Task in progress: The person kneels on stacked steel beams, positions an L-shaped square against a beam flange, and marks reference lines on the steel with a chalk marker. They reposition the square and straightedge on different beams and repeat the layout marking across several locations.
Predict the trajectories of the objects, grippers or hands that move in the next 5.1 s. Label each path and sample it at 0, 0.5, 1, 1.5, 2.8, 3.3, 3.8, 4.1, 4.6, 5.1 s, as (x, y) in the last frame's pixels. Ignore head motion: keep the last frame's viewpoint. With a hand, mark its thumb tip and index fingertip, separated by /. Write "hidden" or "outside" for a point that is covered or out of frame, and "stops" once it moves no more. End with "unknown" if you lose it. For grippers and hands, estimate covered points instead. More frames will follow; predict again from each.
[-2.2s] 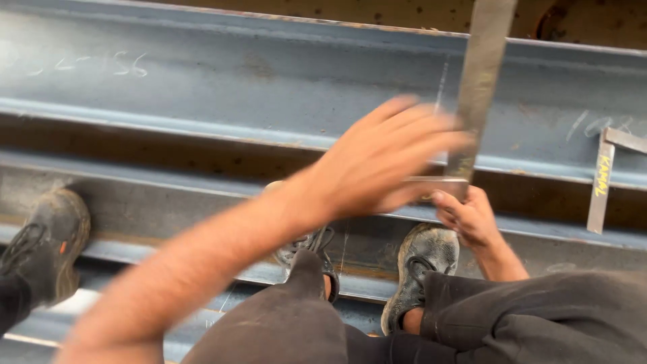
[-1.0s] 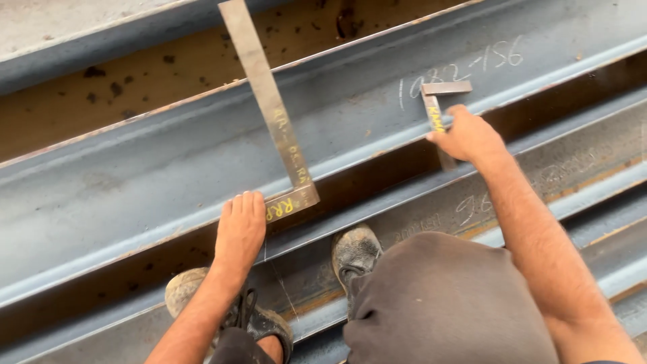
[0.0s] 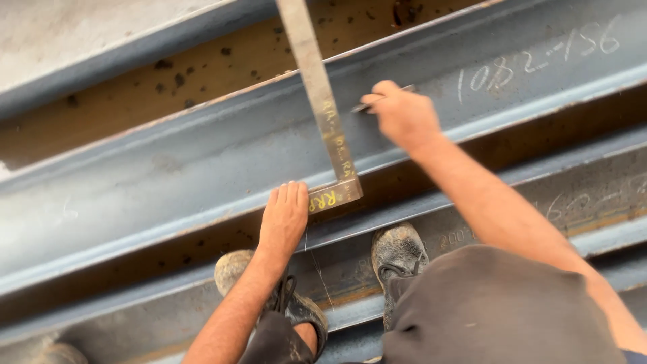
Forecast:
large steel L-square: (326, 113) (325, 113) (327, 122) (328, 125) (332, 124) (335, 123) (335, 126) (324, 128) (325, 124) (325, 123)
small steel try square marked KAMAL: (379, 101) (381, 100) (378, 110) (368, 114) (352, 111) (364, 109) (364, 109) (349, 113) (359, 111) (357, 110)
left hand: (300, 204)/(301, 184) (300, 205)/(302, 182) (298, 207)/(302, 185) (299, 208)/(303, 186) (301, 204)/(302, 183) (300, 201)/(299, 184) (304, 198)/(298, 189) (294, 202)/(294, 197) (298, 204)/(301, 184) (298, 203)/(300, 185)
right hand: (374, 105)/(366, 101) (365, 112)/(353, 108) (362, 119)/(356, 116) (361, 119)/(353, 117) (363, 120)/(363, 95) (347, 164)/(356, 160) (347, 165)/(355, 161) (371, 126)/(378, 111) (372, 106)/(365, 104) (377, 107)/(365, 103)

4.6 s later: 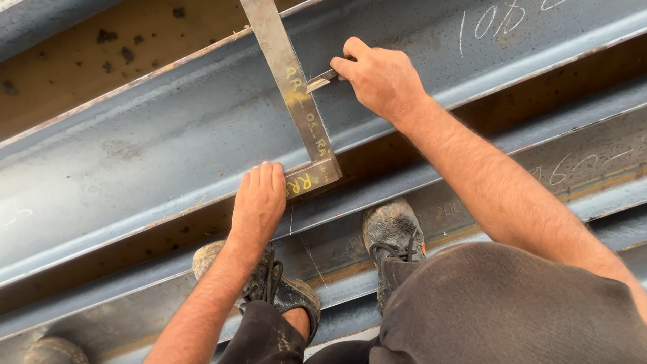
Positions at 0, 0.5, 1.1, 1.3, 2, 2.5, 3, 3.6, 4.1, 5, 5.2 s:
large steel L-square: (295, 93) (294, 92) (296, 95) (295, 94) (276, 88) (275, 84) (273, 81) (277, 78) (275, 80) (277, 88) (274, 92)
small steel try square marked KAMAL: (329, 77) (326, 76) (323, 56) (380, 46) (332, 59) stops
white chalk stick: hidden hidden hidden hidden (341, 126) (325, 141) (326, 138) (322, 142) (317, 104) (280, 35) (274, 23)
left hand: (274, 186)/(274, 164) (275, 184)/(274, 165) (273, 186)/(274, 169) (273, 186)/(273, 174) (263, 175)/(259, 161) (262, 172)/(256, 156) (258, 169)/(256, 156) (258, 167)/(257, 153) (262, 168)/(258, 157) (260, 172)/(256, 158) (259, 175)/(254, 160)
right hand: (345, 69)/(338, 67) (351, 70)/(338, 65) (359, 70)/(353, 64) (403, 64)/(401, 49) (338, 138)/(336, 117) (332, 146)/(328, 133) (334, 140)/(328, 125) (333, 155)/(324, 136) (332, 106)/(326, 101) (275, 10)/(292, 27) (281, 25)/(296, 36)

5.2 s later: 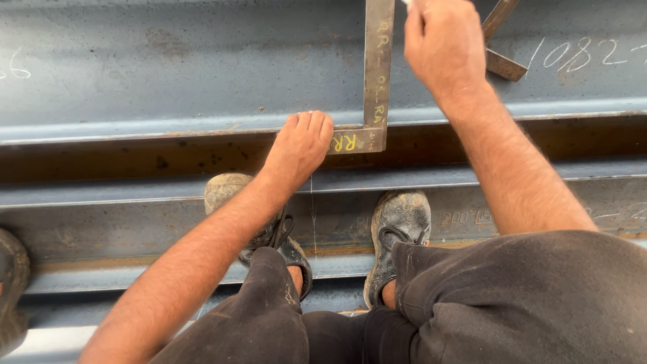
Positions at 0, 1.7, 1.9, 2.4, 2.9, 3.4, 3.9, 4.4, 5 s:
large steel L-square: (378, 61) (292, 66) (222, 81) (284, 84) stops
small steel try square marked KAMAL: (493, 42) hidden (484, 169) (429, 214) (402, 173) (403, 161) (409, 155) (413, 156) (415, 151)
white chalk stick: (407, 3) hidden (501, 203) (568, 233) (464, 212) (440, 177) (414, 161) (407, 170) (405, 166)
left hand: (315, 135)/(320, 118) (219, 125)/(232, 105) (256, 155)/(259, 124) (411, 239)/(418, 216) (388, 174)/(391, 170) (383, 158)/(391, 148) (392, 155)/(397, 147) stops
right hand: (415, 6)/(416, 23) (521, 123)/(517, 115) (481, 182)/(482, 165) (512, 221)/(511, 194) (477, 197)/(460, 187) (449, 174)/(448, 177) (419, 165)/(412, 172) (411, 162)/(399, 166) (409, 164)/(397, 165)

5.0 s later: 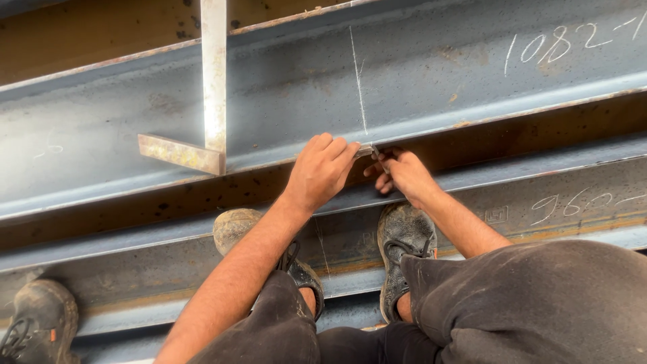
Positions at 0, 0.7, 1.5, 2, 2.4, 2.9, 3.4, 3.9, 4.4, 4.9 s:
small steel try square marked KAMAL: (364, 151) (362, 148) (355, 148) (353, 148) (357, 145) (352, 143) (326, 171) (202, 160) (208, 122) (299, 64)
white chalk stick: (381, 161) (391, 146) (372, 143) (378, 153) (379, 150) (375, 153) (418, 115) (463, 75) outside (390, 18)
left hand: (353, 157)/(356, 145) (348, 154)/(351, 144) (344, 149)/(343, 146) (345, 151)/(343, 146) (345, 148)/(346, 142) (341, 146)/(340, 144) (292, 174)/(289, 155) (174, 212)/(179, 196) (219, 171)/(195, 144) (292, 75)/(287, 72)
right hand: (384, 158)/(374, 160) (396, 150)/(387, 155) (366, 139)/(364, 142) (384, 169)/(376, 161) (382, 151)/(377, 150) (382, 161)/(372, 155) (489, 72)/(492, 69) (460, 84)/(469, 62) outside (394, 16)/(394, 14)

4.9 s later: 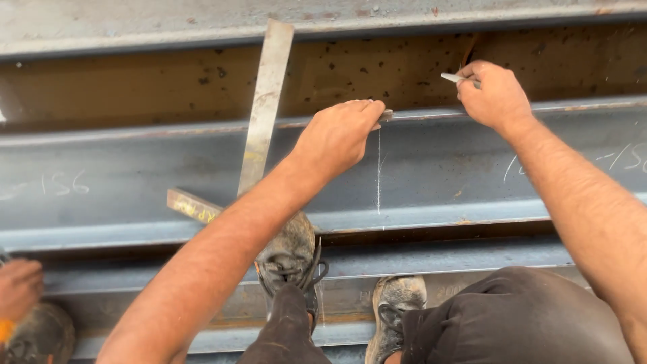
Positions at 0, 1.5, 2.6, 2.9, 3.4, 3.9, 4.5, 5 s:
small steel try square marked KAMAL: (384, 116) (380, 124) (381, 130) (381, 132) (381, 138) (381, 128) (400, 107) (482, 142)
white chalk stick: (458, 79) (464, 99) (413, 113) (386, 123) (414, 111) (419, 123) (437, 104) (481, 110)
left hand: (375, 123)/(371, 119) (357, 139)/(375, 123) (364, 140)/(375, 124) (363, 142)/(374, 125) (363, 144)/(373, 131) (363, 138)/(373, 125) (388, 129)/(389, 112) (303, 125)/(271, 96)
right hand: (463, 80)/(462, 75) (465, 102)/(464, 100) (417, 117)/(412, 114) (388, 125)/(385, 127) (417, 113)/(409, 115) (424, 117)/(415, 124) (456, 100)/(448, 97) (515, 92)/(510, 114)

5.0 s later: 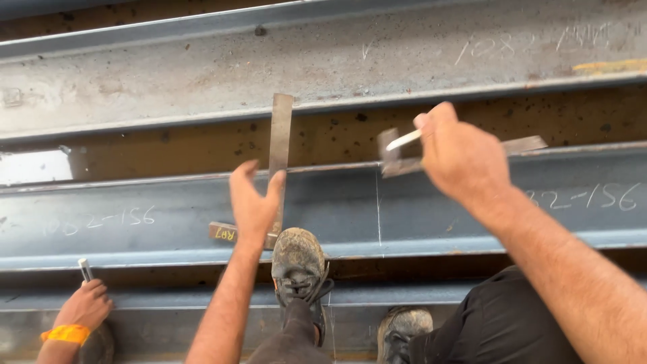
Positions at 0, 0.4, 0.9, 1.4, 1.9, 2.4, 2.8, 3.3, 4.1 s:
large steel L-square: (276, 187) (249, 192) (46, 282) (42, 109) (269, 93) (275, 133) (272, 146) (272, 156) (277, 161)
small steel try square marked KAMAL: (414, 162) (442, 159) (435, 183) (415, 223) (434, 229) stops
white chalk stick: (404, 140) (428, 141) (411, 193) (420, 231) hidden hidden hidden hidden hidden
left hand: (289, 182)/(263, 167) (262, 204)/(246, 211) outside/(16, 263) (82, 89)/(112, 126) (282, 90)/(296, 102) (265, 135)/(256, 123) (270, 153)/(264, 144) (262, 165)/(258, 150) (262, 167)/(259, 154)
right hand: (419, 121)/(429, 137) (438, 123)/(455, 132) (405, 174)/(418, 167) (414, 222)/(425, 215) (385, 91)/(363, 110) (324, 90)/(332, 101) (317, 132)/(332, 123) (304, 149)/(304, 140) (313, 157)/(311, 144)

